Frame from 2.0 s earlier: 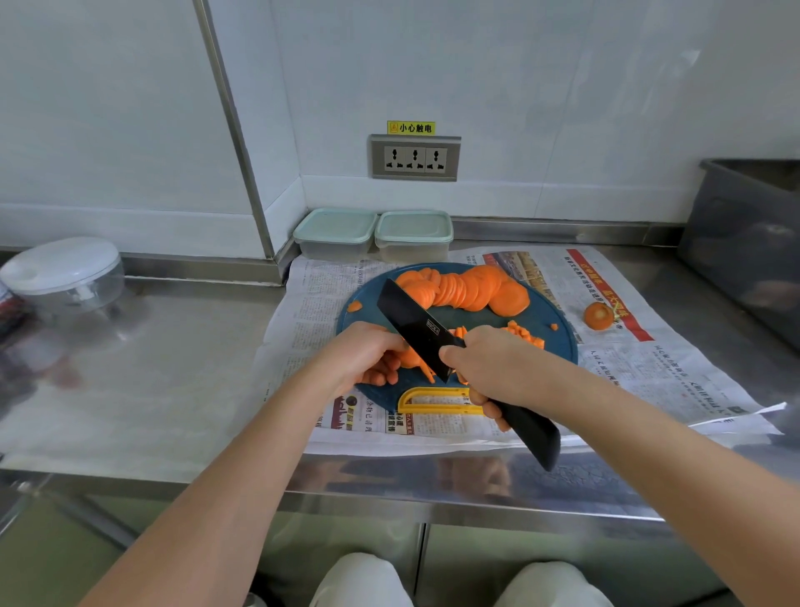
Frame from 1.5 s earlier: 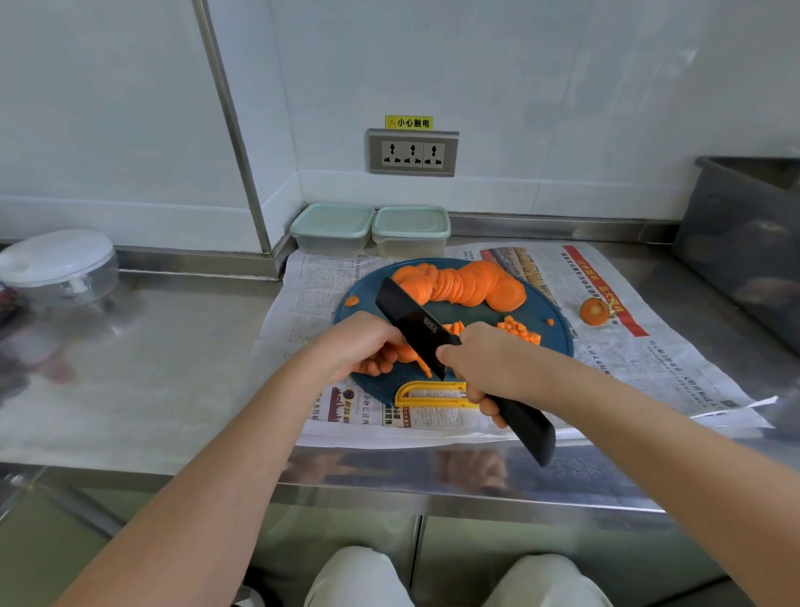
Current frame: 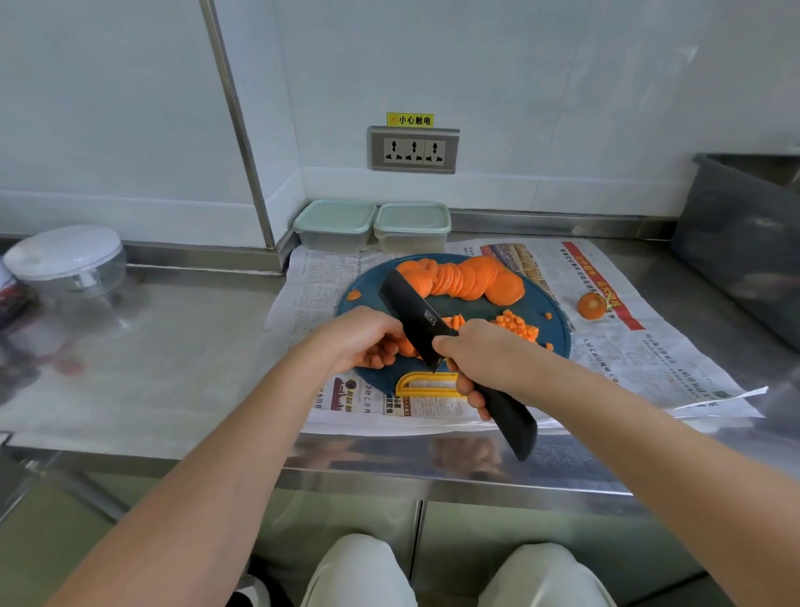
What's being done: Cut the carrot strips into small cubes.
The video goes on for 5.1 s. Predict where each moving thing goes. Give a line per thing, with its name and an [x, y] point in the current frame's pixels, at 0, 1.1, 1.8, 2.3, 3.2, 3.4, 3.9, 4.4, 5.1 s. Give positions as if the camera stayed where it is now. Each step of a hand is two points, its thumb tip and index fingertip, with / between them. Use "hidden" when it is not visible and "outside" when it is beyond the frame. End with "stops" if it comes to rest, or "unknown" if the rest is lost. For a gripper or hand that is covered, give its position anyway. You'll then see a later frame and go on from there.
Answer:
black kitchen knife: [426, 328] [420, 329] [423, 324] [424, 324] [423, 326] [418, 326] [432, 319] [502, 301] [530, 300]
bunch of carrot strips: [408, 347] [406, 347] [409, 349] [407, 346] [409, 351] [409, 350] [423, 352] [442, 340] [439, 323]
left hand: [403, 340]/[411, 349] [404, 343]/[411, 348] [404, 343]/[409, 350] [405, 341]/[408, 346] [407, 344]/[409, 346] [408, 344]/[410, 345] [410, 344]/[409, 346] [425, 321]/[391, 304] [470, 317]/[430, 301]
right hand: [437, 343]/[448, 369] [435, 352]/[442, 374] [436, 343]/[447, 370] [435, 340]/[450, 366] [433, 343]/[446, 367] [430, 347]/[442, 370] [438, 334]/[457, 363] [505, 311]/[526, 339] [532, 315]/[552, 345]

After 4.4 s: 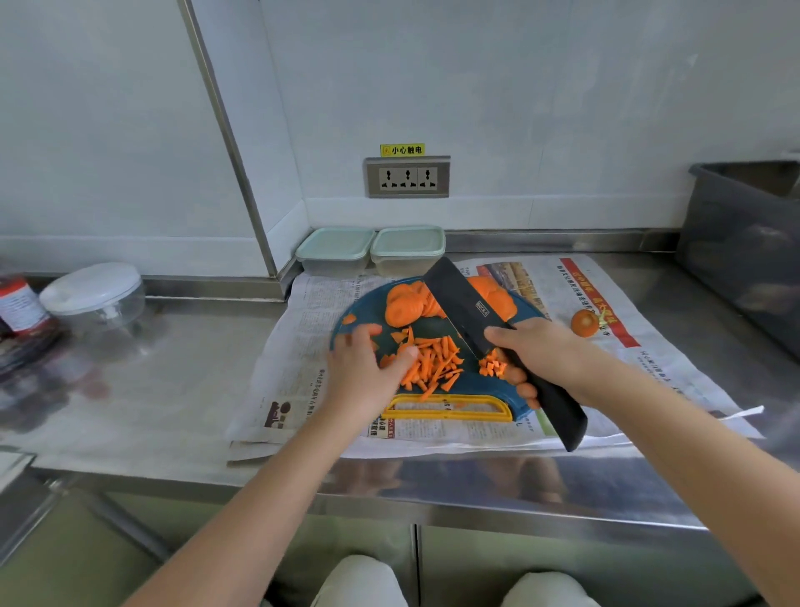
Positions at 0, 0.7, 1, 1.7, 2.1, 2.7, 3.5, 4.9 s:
black kitchen knife: [479, 323] [506, 322] [506, 329] [495, 334] [502, 333] [483, 342] [483, 350] [455, 346]
bunch of carrot strips: [428, 362] [429, 344] [411, 342] [397, 344] [372, 343] [398, 346] [398, 348] [400, 354]
left hand: [410, 344]/[379, 327] [458, 338]/[420, 323] [444, 337]/[432, 327] [430, 351]/[419, 317] [441, 346]/[433, 339] [436, 351]/[376, 310] [416, 348]/[405, 327] [423, 353]/[411, 348]
right hand: [483, 332]/[502, 361] [510, 336]/[528, 366] [510, 343]/[528, 375] [503, 351]/[517, 379] [510, 349]/[527, 380] [491, 358]/[507, 389] [491, 367]/[506, 400] [467, 353]/[486, 388]

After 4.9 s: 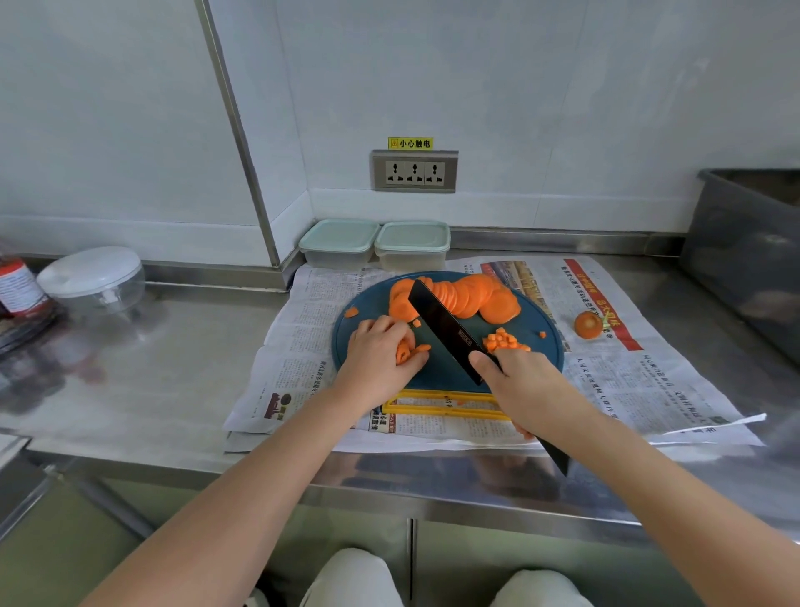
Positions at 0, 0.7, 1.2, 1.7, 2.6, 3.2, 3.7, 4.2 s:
black kitchen knife: [459, 343] [448, 343] [441, 346] [429, 349] [427, 339] [411, 339] [431, 329] [422, 340]
left hand: [426, 349]/[414, 344] [422, 352]/[409, 321] [416, 348]/[401, 328] [411, 346]/[399, 337] [423, 355]/[383, 323] [409, 351]/[389, 333] [414, 356]/[377, 316] [398, 357]/[389, 339]
right hand: [471, 351]/[489, 386] [464, 352]/[488, 387] [458, 356]/[482, 392] [447, 360]/[475, 381] [443, 338]/[458, 366] [422, 339]/[444, 369] [446, 331]/[469, 368] [440, 344]/[460, 383]

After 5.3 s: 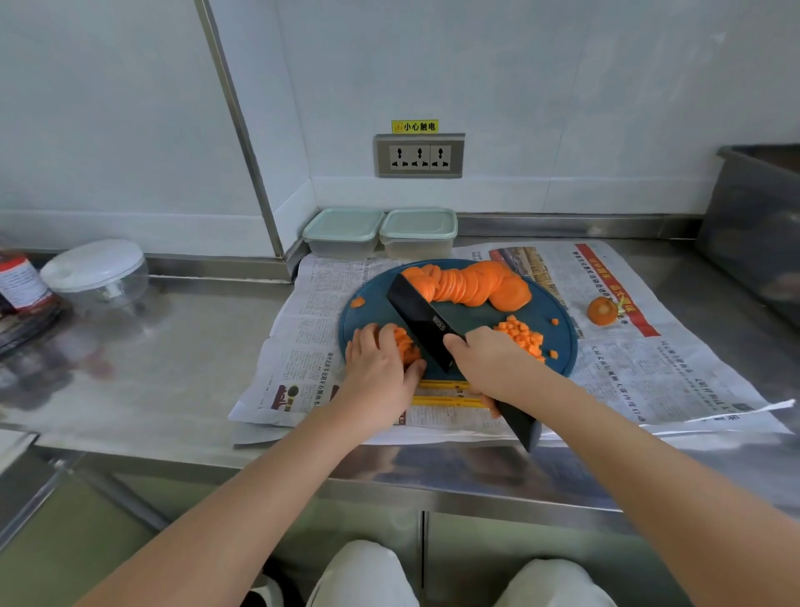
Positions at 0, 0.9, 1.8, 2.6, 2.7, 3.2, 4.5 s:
black kitchen knife: [434, 330] [435, 330] [429, 331] [434, 338] [434, 340] [423, 342] [419, 342]
left hand: [421, 356]/[394, 321] [420, 345]/[409, 305] [415, 347]/[411, 326] [411, 341]/[398, 309] [411, 341]/[398, 310] [408, 340]/[402, 313] [404, 345]/[398, 310]
right hand: [449, 334]/[461, 369] [450, 333]/[458, 370] [452, 335]/[458, 368] [449, 348]/[460, 386] [449, 351]/[457, 388] [441, 362]/[447, 382] [440, 354]/[446, 388]

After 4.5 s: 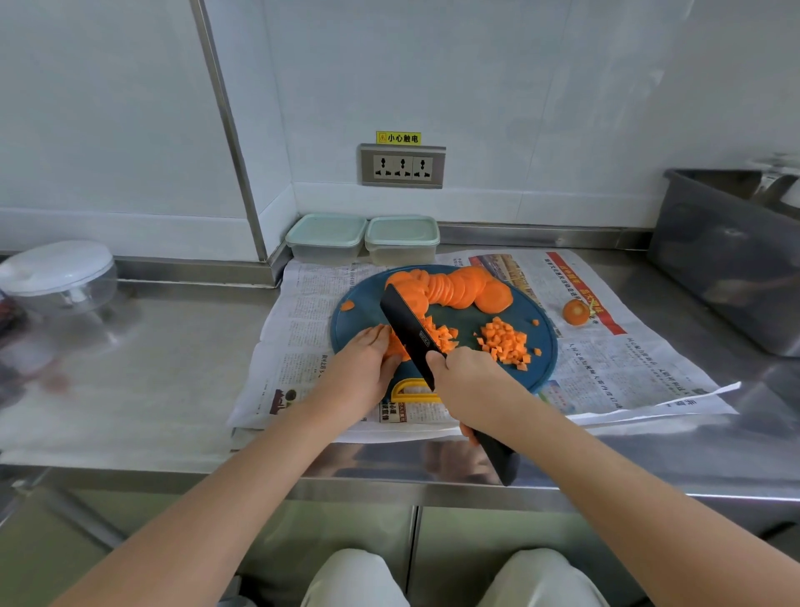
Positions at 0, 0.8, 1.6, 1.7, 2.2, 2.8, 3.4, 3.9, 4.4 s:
black kitchen knife: [419, 343] hidden [404, 343] [401, 340] [414, 328] [404, 342] [391, 343] [394, 341] [396, 339]
bunch of carrot strips: [396, 345] [391, 348] [386, 352] [384, 352] [384, 350] [385, 359] [385, 366] stops
left hand: [398, 348]/[390, 314] [407, 356]/[391, 312] [398, 353]/[390, 328] [397, 353]/[390, 328] [402, 361]/[391, 339] [384, 348]/[383, 365] [378, 351]/[377, 363] [380, 344]/[385, 348] [375, 345]/[374, 345]

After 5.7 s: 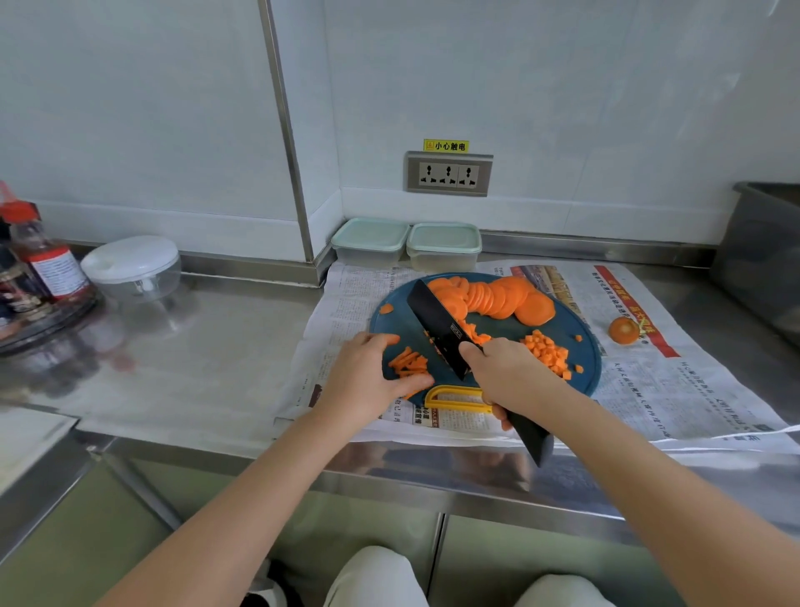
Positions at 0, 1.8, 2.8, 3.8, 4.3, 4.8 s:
black kitchen knife: [450, 335] [428, 342] [416, 349] [408, 356] [403, 353] [418, 348]
bunch of carrot strips: [409, 363] [403, 365] [396, 367] [392, 374] [397, 374] [405, 369]
left hand: [424, 369]/[399, 330] [419, 387]/[406, 349] [421, 373]/[411, 370] [405, 374]/[402, 374] [409, 379]/[401, 374] [414, 411]/[403, 399]
right hand: [468, 344]/[476, 372] [447, 349]/[461, 384] [437, 349]/[448, 379] [432, 359]/[437, 389] [427, 357]/[424, 369] [446, 356]/[452, 379]

